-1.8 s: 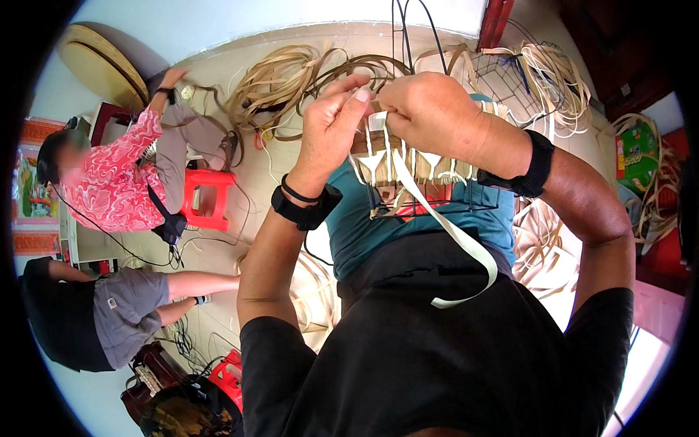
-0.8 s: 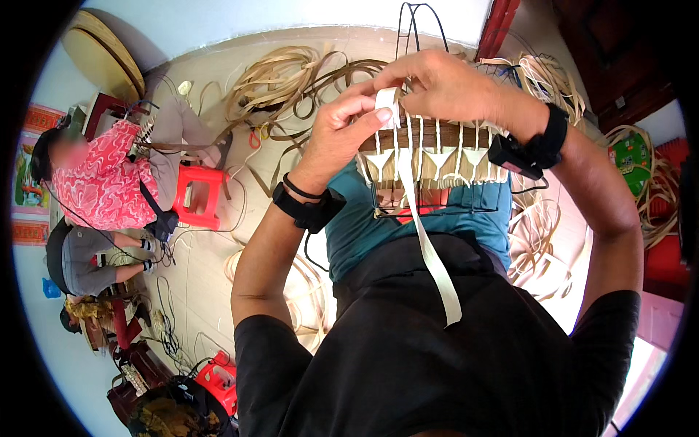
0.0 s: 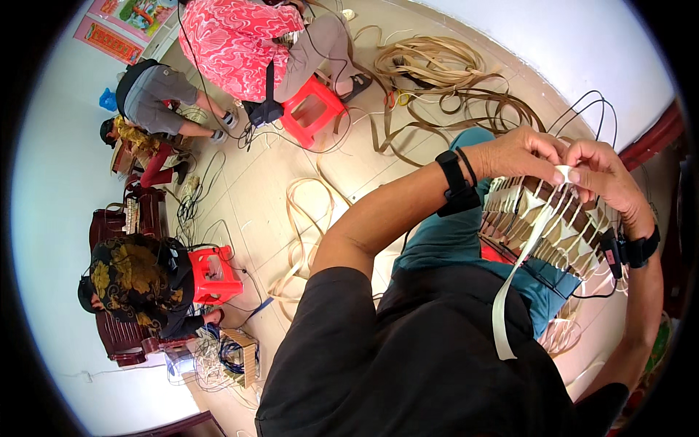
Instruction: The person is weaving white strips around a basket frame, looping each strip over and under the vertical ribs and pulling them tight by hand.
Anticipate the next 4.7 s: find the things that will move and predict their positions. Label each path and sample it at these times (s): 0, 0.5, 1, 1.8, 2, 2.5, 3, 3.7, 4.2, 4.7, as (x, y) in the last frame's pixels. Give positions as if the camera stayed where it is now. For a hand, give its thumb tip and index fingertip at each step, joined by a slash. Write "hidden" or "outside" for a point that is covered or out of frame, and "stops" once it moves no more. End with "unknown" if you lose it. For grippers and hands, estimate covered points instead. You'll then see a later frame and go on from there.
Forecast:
white weaving strip: (526, 251) (521, 254) (522, 247) (517, 241) (516, 242) (517, 238) (516, 242) (517, 241) (517, 244) (511, 246)
partly woven wire basket frame: (548, 227) (547, 229) (550, 228) (560, 220) stops
left hand: (559, 183)/(556, 181) (561, 191)/(556, 177) (554, 177)/(554, 171) (545, 155)/(557, 149) (546, 154)/(556, 148) (553, 159)/(556, 155) (551, 150)/(550, 143) (551, 153)/(548, 146) (549, 143)/(561, 143) (545, 136)/(556, 138)
right hand: (569, 171)/(573, 175) (568, 177)/(576, 171) (579, 179)/(567, 160) (556, 171)/(558, 166) (556, 166)/(556, 155) (569, 169)/(578, 164) (563, 170)/(564, 155) (567, 170)/(571, 157) (568, 176)/(570, 147) (558, 164)/(561, 127)

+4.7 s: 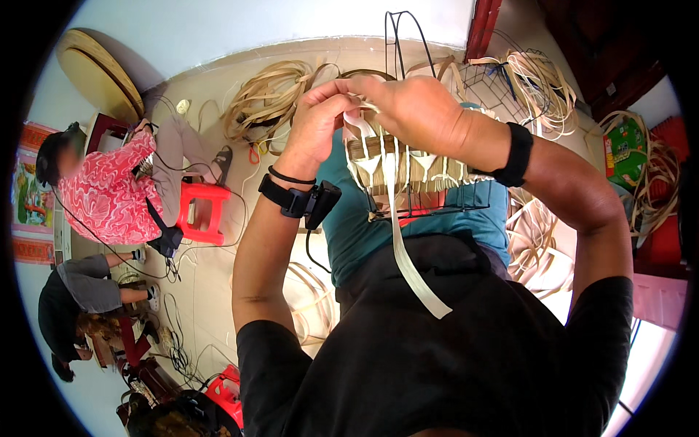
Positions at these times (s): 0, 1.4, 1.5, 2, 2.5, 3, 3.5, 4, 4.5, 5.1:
white weaving strip: (393, 210) (395, 217) (394, 217) (408, 213) (396, 230) (431, 253) (433, 273) (437, 274) (440, 275) (458, 244)
left hand: (351, 98)/(363, 90) (359, 98)/(368, 90) (357, 101)/(364, 90) (362, 102)/(365, 90) (365, 111)/(374, 98) (370, 121)/(376, 109) (378, 116)/(381, 96) (364, 123)/(376, 108) (374, 122)/(378, 110) (379, 120)/(383, 108)
right hand: (377, 110)/(354, 80) (412, 223)/(403, 213) (415, 236)/(409, 225) (431, 251)/(432, 243) (393, 192)/(399, 174) (415, 201)/(410, 193) (421, 226)/(417, 218) (440, 225)/(428, 214) (434, 238)/(429, 230) (416, 195)/(420, 189)

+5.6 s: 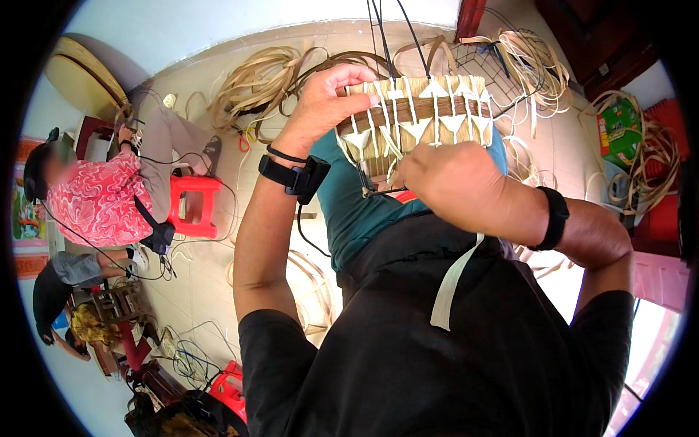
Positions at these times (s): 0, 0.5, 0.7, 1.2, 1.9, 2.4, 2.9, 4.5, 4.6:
white weaving strip: (472, 249) (481, 223) (471, 224) (438, 231) (454, 216) (445, 217) (457, 210) stops
left hand: (376, 99)/(378, 82) (374, 98)/(377, 82) (374, 99)/(376, 82) (373, 96)/(376, 83) (359, 96)/(363, 81) (368, 102)/(368, 82) (368, 100)/(369, 82) (350, 81)/(368, 78) (354, 86)/(368, 80)
right hand: (418, 182)/(419, 175) (402, 159)/(395, 181) (392, 170)/(399, 184) (397, 184)/(408, 184) (409, 186)/(413, 188) (418, 177)/(418, 172) (416, 177)/(411, 174) (396, 150)/(391, 139) (395, 150)/(392, 140)

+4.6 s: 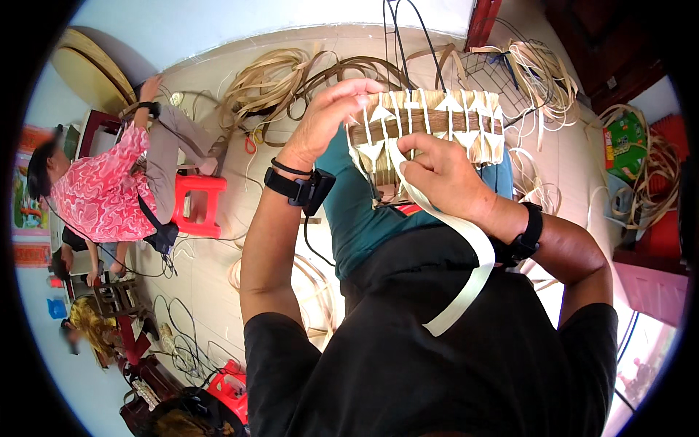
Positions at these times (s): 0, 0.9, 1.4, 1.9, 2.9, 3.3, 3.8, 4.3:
white weaving strip: (467, 229) (433, 256) (465, 252) (497, 227) (509, 154) (492, 142) (458, 96) (421, 88)
left hand: (365, 99)/(380, 93) (375, 113)/(381, 89) (375, 98)/(383, 89) (385, 176)/(389, 150) (406, 186)/(399, 175) (408, 186)/(391, 177) (401, 184)/(391, 177) (416, 178)/(412, 161)
right hand: (405, 168)/(402, 156) (420, 211)/(393, 202) (435, 200)/(431, 187) (435, 199)/(431, 177) (560, 117)/(509, 107) (523, 96)/(489, 90) (463, 71)/(452, 37) (399, 31)/(390, 32)

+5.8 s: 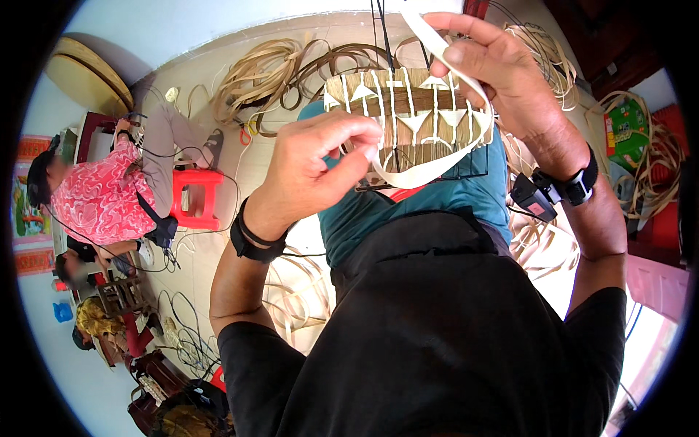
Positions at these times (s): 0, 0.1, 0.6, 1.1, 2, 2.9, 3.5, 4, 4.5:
white weaving strip: (472, 144) (478, 136) (464, 97) (461, 205) (420, 236) (427, 240) (429, 242) (421, 240) (414, 253)
left hand: (371, 152)/(379, 134) (379, 157)/(394, 138) (391, 158)/(411, 153) (368, 163)/(368, 155) (380, 101)/(377, 85) (375, 108)/(382, 97) (378, 110)/(376, 101) (384, 108)/(379, 104) (381, 109)/(374, 107)
right hand: (447, 51)/(424, 24) (456, 35)/(430, 10) outside (451, 138)/(429, 103) (411, 155)/(400, 140) (418, 164)/(399, 152) (418, 166)/(399, 154) (423, 160)/(394, 152) (420, 176)/(401, 167)

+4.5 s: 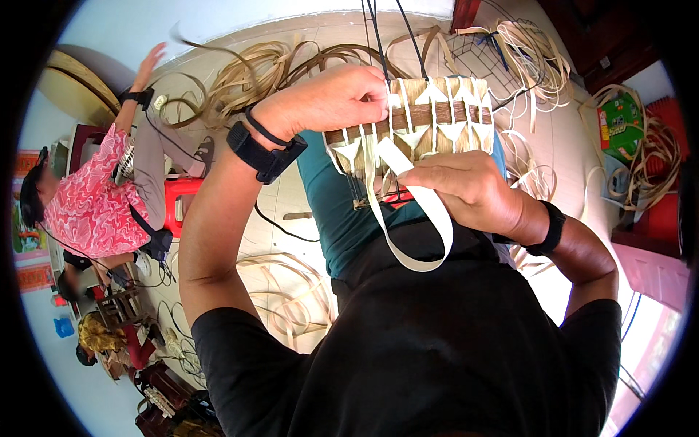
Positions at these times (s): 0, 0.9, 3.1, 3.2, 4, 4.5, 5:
white weaving strip: (421, 265) (391, 263) (416, 241) (416, 242) (381, 252) (379, 255) (378, 263)
right hand: (424, 185)/(404, 177) (410, 182)/(399, 169) (401, 153)/(401, 145) (402, 151)/(399, 141) (402, 160)/(403, 153) (408, 161)/(400, 137) (405, 181)/(395, 160)

